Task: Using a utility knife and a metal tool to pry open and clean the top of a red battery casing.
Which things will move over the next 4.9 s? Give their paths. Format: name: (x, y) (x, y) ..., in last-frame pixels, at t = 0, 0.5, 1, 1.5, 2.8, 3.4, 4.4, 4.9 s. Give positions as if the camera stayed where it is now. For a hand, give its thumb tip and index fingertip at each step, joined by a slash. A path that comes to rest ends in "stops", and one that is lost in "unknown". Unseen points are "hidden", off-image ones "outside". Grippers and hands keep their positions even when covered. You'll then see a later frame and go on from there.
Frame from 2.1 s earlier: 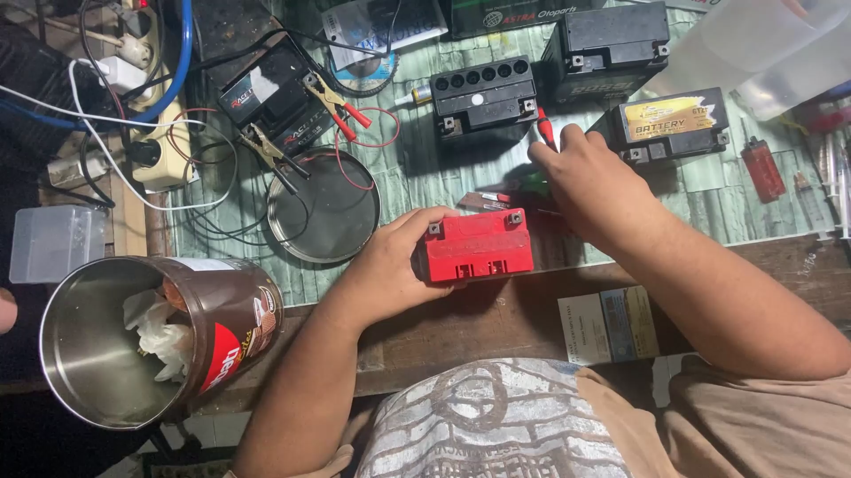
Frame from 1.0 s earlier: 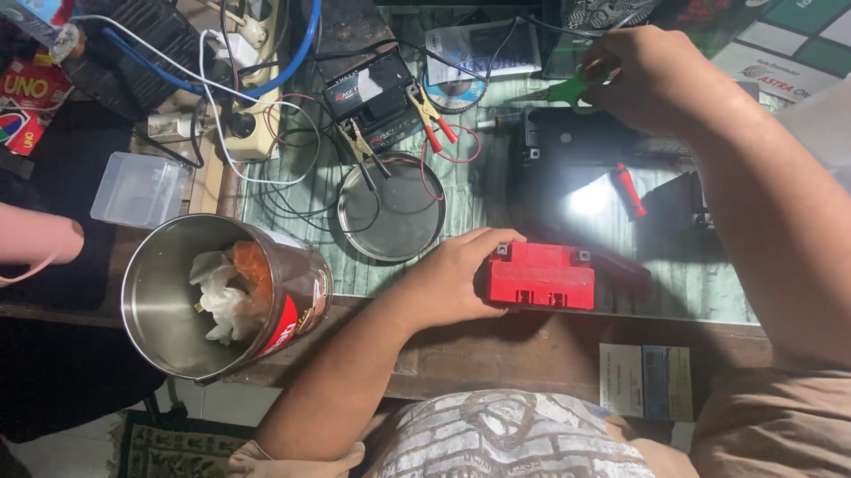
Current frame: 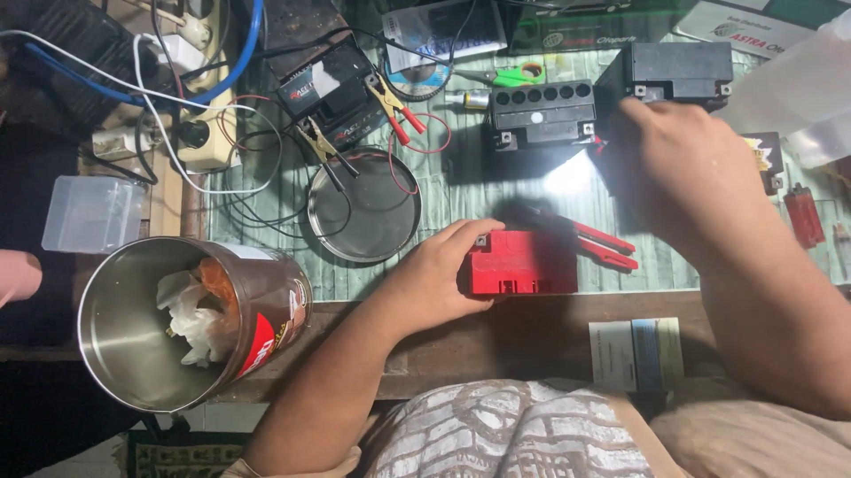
red battery: (523, 263) (525, 263) (526, 261) (520, 236) (508, 230) (509, 237) (517, 247) (517, 245)
red screwdriver: (597, 142) (609, 169) (698, 204) (681, 200) (614, 176) (632, 217) (782, 224) (782, 224)
left hand: (495, 298)/(502, 230) (499, 299)/(506, 233) (504, 299)/(511, 233) (515, 276)/(494, 213) (513, 267)/(475, 211) (514, 272)/(482, 217) (515, 286)/(498, 221) (514, 286)/(497, 218)
right hand: (628, 160)/(647, 157) (587, 219)/(612, 209) (733, 197)/(744, 188) (715, 197)/(711, 189) (592, 225)/(607, 223) (670, 260)/(674, 264) outside (846, 258)/outside

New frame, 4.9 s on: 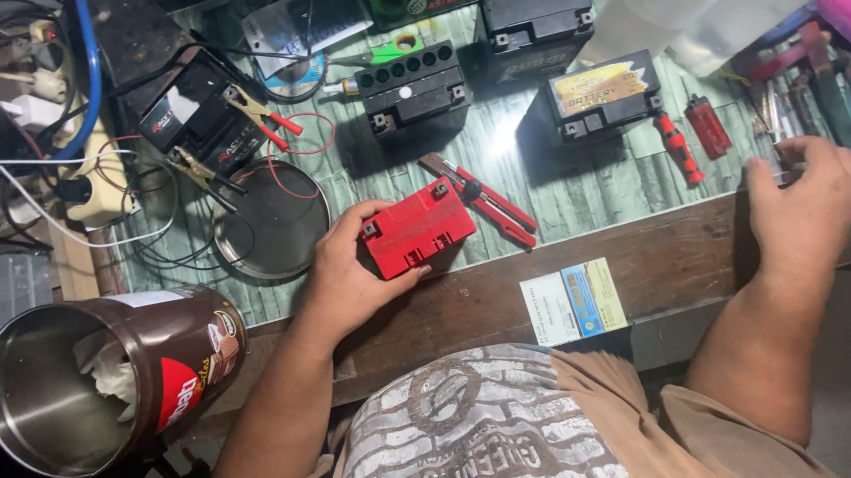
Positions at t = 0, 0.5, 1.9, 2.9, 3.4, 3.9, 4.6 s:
red battery: (418, 230) (418, 236) (441, 267) stops
red utility knife: (481, 199) (479, 194) (533, 261) (504, 257) (498, 264) stops
left hand: (424, 271)/(391, 208) (410, 282)/(393, 208) (444, 322)/(409, 227) (442, 303)/(417, 221) stops
right hand: (757, 163)/(781, 150) (493, 241)/(490, 182) (550, 306)/(527, 236) (553, 288)/(509, 247) (559, 301)/(503, 258) (574, 308)/(517, 267) (563, 294)/(504, 261)

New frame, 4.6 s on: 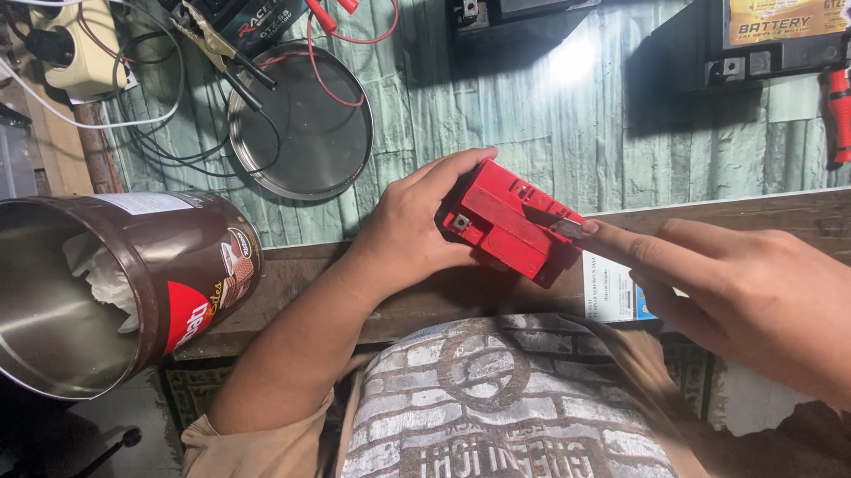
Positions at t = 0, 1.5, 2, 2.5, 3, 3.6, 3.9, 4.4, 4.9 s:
red battery: (512, 223) (547, 225) (549, 222) (551, 229) (545, 229) (549, 232) (552, 230) stops
red utility knife: (577, 232) (641, 195) (610, 189) (579, 183) (601, 184) stops
left hand: (500, 254)/(492, 156) (591, 302)/(542, 213) (594, 272)/(543, 218) (594, 266)/(545, 217) (586, 271)/(539, 215) (592, 266)/(534, 227) (591, 270)/(536, 226) (592, 273)/(536, 228) (592, 277)/(536, 227)
right hand: (652, 277)/(589, 226) (653, 233)/(661, 178) (626, 221)/(631, 166) (608, 209)/(619, 160) (791, 186)/(808, 150) outside outside outside outside

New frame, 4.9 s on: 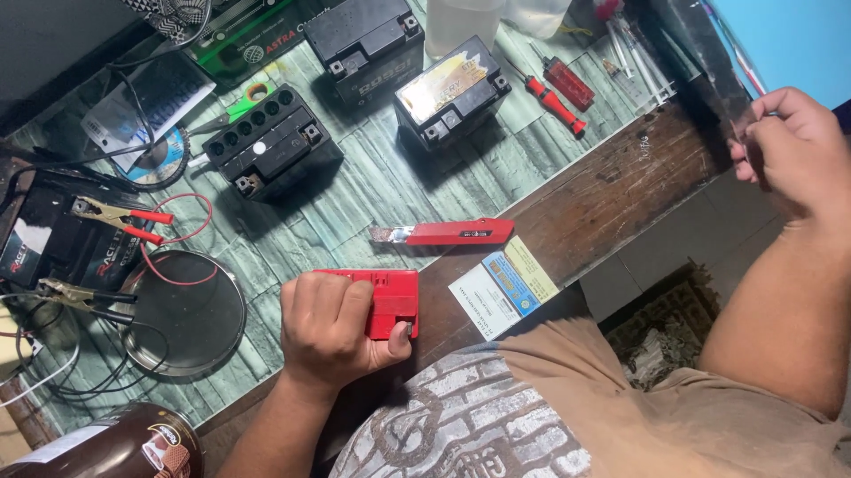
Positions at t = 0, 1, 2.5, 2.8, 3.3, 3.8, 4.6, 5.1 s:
red battery: (370, 304) (362, 320) (364, 323) (360, 325) (360, 325) (343, 333) (361, 321) (367, 320)
long steel ruler: (721, 73) (343, 260) (403, 257) (417, 240) (395, 249) (453, 224) (335, 327) (354, 316)
left hand: (405, 323)/(360, 304) (412, 365)/(299, 275) (406, 360)/(376, 308) (394, 368)/(372, 309) (391, 359)/(371, 314) (389, 374)/(319, 290) (414, 374)/(309, 276) (414, 370)/(312, 274)
right hand: (755, 139)/(751, 124) (421, 232)/(417, 252) (407, 275)/(399, 262) (426, 269)/(449, 289) (481, 326)/(506, 318) (435, 320)/(438, 264) (387, 320)/(415, 262) (409, 317)/(431, 256)

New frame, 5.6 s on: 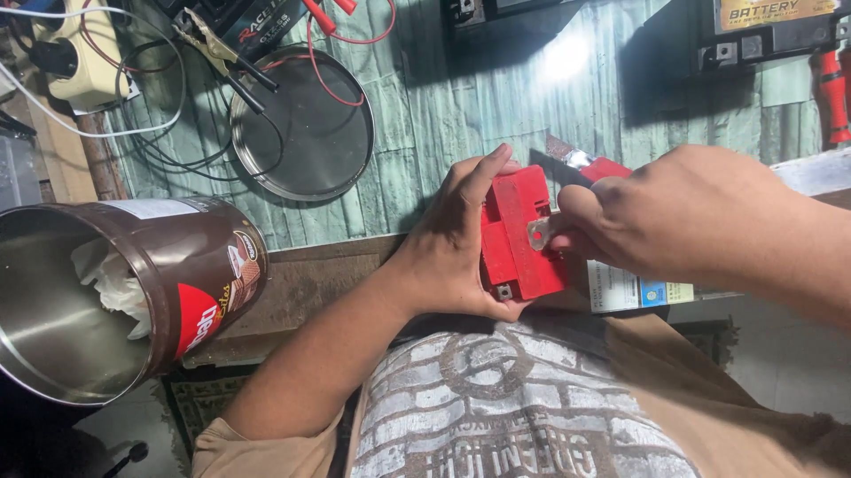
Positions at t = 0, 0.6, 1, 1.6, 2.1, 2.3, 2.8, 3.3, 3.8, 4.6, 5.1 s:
long steel ruler: (798, 178) (800, 218) (547, 251) (551, 249) (556, 253) (559, 254) (561, 263) (566, 267) (577, 271) (575, 277) (728, 385)
left hand: (532, 304)/(501, 156) (524, 308)/(502, 154) (530, 307)/(498, 150) (545, 305)/(495, 157) (538, 301)/(491, 154) (539, 302)/(491, 154) (550, 305)/(490, 161) (548, 302)/(493, 160) (556, 312)/(493, 162) (549, 301)/(494, 163) (552, 301)/(494, 162)
right hand: (566, 244)/(620, 212) (569, 255)/(615, 228) (559, 261)/(590, 283) (572, 277)/(557, 303) (553, 257)/(589, 310) (558, 263)/(583, 312) (566, 278)/(592, 301) (559, 273)/(605, 326) (585, 282)/(630, 327) (588, 289)/(620, 333) (579, 287)/(605, 336)

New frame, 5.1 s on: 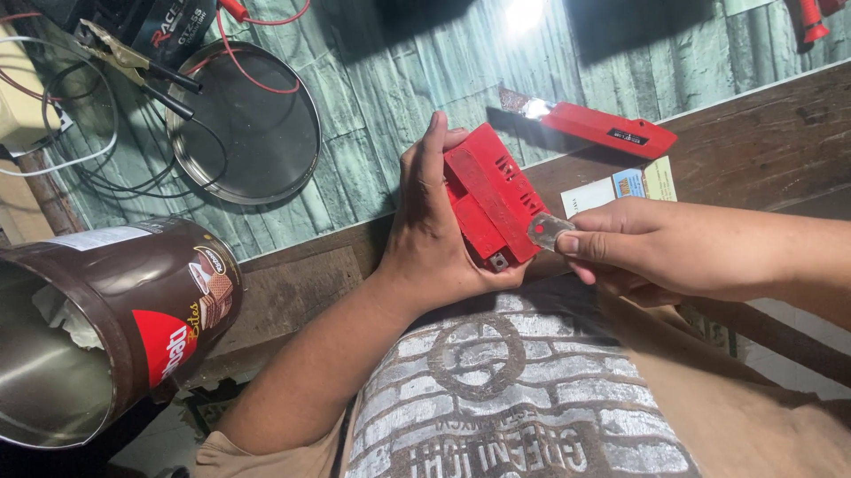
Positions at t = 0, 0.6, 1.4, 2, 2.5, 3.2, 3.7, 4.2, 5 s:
long steel ruler: (725, 316) (552, 231) (556, 239) (733, 320) (704, 326) (677, 339) (707, 324) (738, 361) (547, 248)
right hand: (559, 242)/(593, 287) (562, 239)/(584, 287) (598, 259)/(638, 286) (565, 247)/(602, 293) (563, 246)/(596, 287) (562, 246)/(598, 286) (566, 250)/(593, 293) (555, 262)/(604, 307) (558, 253)/(573, 292)

